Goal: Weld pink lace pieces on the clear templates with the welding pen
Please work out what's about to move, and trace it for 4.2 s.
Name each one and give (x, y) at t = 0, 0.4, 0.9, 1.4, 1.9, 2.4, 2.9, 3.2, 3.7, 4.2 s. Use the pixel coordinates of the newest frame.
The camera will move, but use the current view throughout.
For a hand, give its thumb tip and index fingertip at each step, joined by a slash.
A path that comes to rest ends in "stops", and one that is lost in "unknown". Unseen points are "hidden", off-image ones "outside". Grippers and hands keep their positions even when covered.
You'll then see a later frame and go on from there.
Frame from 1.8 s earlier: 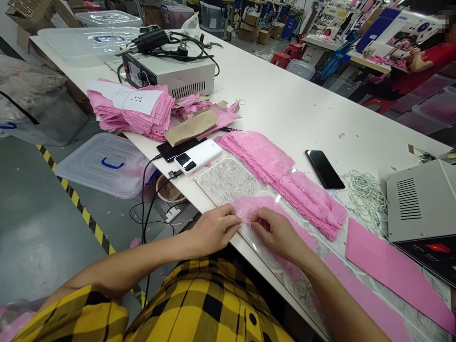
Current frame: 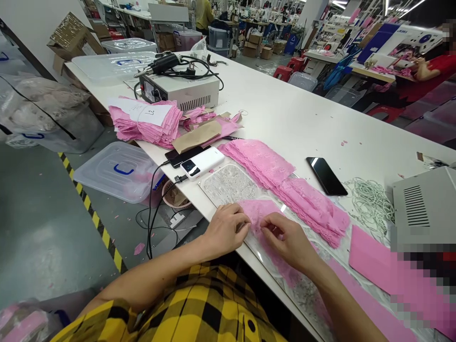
sheer pink fabric piece: (390, 270) (390, 270) (390, 270) (390, 270) (390, 270) (390, 270) (390, 270) (390, 270) (397, 268) (404, 269)
left hand: (248, 225)/(250, 226) (239, 224)/(249, 224) (234, 219)/(246, 216) (235, 219)/(246, 215) (242, 221)/(253, 212) (244, 221)/(258, 211) (321, 290)/(338, 284) (361, 262)/(359, 262) (361, 257)/(356, 257) (376, 252)/(369, 254)
right hand: (263, 228)/(261, 233) (264, 237)/(256, 235) (268, 247)/(254, 247) (272, 247)/(249, 240) (304, 261)/(291, 247) (345, 292)/(335, 272) (356, 307)/(350, 282) (416, 301)/(406, 281) (430, 299)/(412, 282) (409, 288)/(401, 275)

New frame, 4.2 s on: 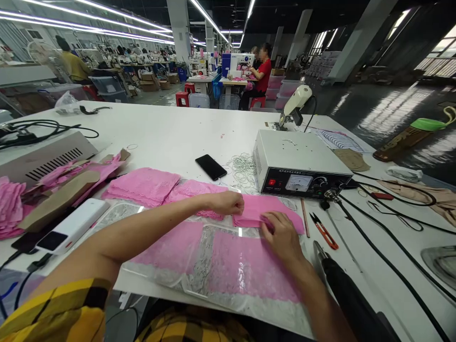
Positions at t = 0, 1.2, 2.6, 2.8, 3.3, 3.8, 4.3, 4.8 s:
sheer pink fabric piece: (265, 210) (252, 263) (246, 251) (247, 251) (255, 263) (228, 259) (166, 246) (171, 246)
left hand: (238, 212)/(235, 217) (220, 272)/(212, 278) (291, 285)/(288, 289) (288, 283)/(288, 292) (284, 268)/(285, 275) (234, 222)/(231, 229) (145, 219)/(144, 228) (128, 240)/(135, 248)
right hand: (265, 222)/(261, 217) (294, 287)/(286, 279) (305, 297)/(298, 285) (306, 299)/(299, 284) (307, 305)/(302, 297) (241, 280)/(251, 258) (200, 252)/(203, 243) (203, 231)/(208, 236)

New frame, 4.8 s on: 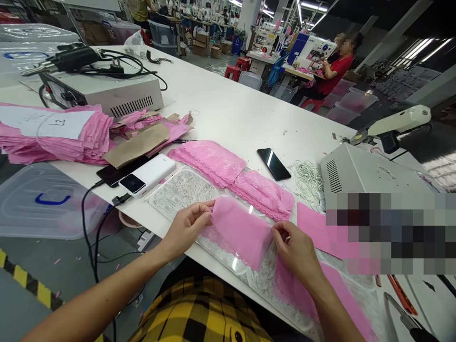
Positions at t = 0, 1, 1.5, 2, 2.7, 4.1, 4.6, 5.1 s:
black welding pen: (413, 333) (413, 333) (413, 333) (413, 333) (413, 333) (413, 333) outside outside
sheer pink fabric piece: (241, 231) (238, 215) stops
sheer pink fabric piece: (329, 296) (329, 296) (330, 285) (336, 287) (334, 287) (363, 297) stops
left hand: (214, 212)/(212, 220) (283, 276)/(288, 280) (291, 277)/(289, 282) (291, 281)/(288, 282) (287, 278)/(285, 282) (312, 293)/(312, 294) (355, 333)/(372, 339) (354, 330)/(374, 337)
right hand: (273, 228)/(273, 234) (388, 328)/(376, 320) (374, 325)/(367, 332) (388, 331)/outside (387, 334)/outside unknown

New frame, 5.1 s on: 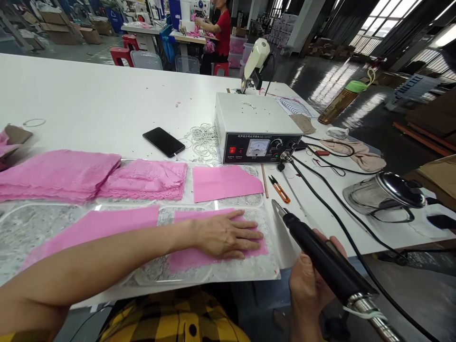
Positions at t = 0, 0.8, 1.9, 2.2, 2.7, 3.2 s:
black welding pen: (329, 264) (356, 266) (359, 296) (357, 297) stops
left hand: (244, 257)/(260, 249) (245, 256)/(262, 252) (247, 257)/(265, 253) (250, 257)/(266, 257) (250, 258)/(264, 252) (249, 258)/(263, 251)
right hand: (300, 250)/(330, 237) (340, 247)/(362, 234) (391, 300)/(373, 280) (380, 296)/(366, 277) (372, 290)/(363, 277) (380, 302)/(367, 279)

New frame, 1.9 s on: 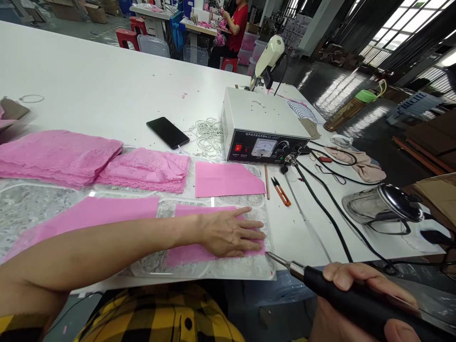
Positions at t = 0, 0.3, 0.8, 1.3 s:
right hand: (392, 310)/(375, 289) (382, 305)/(369, 285) (374, 299)/(366, 285) (381, 310)/(370, 288)

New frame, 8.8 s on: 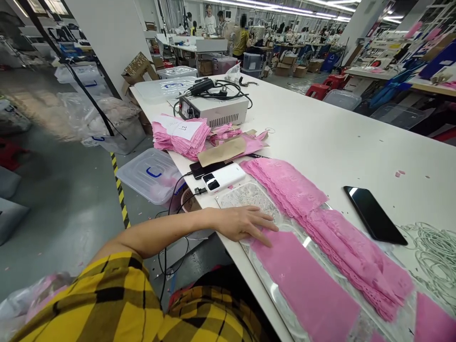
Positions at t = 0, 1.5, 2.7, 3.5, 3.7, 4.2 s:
black welding pen: hidden hidden (296, 266) (311, 257) (309, 254) (447, 325)
left hand: (253, 233)/(266, 246) (243, 227)/(261, 238) (244, 228)/(258, 239) (242, 223)/(250, 235) (241, 223)/(250, 235) (262, 235)/(274, 243)

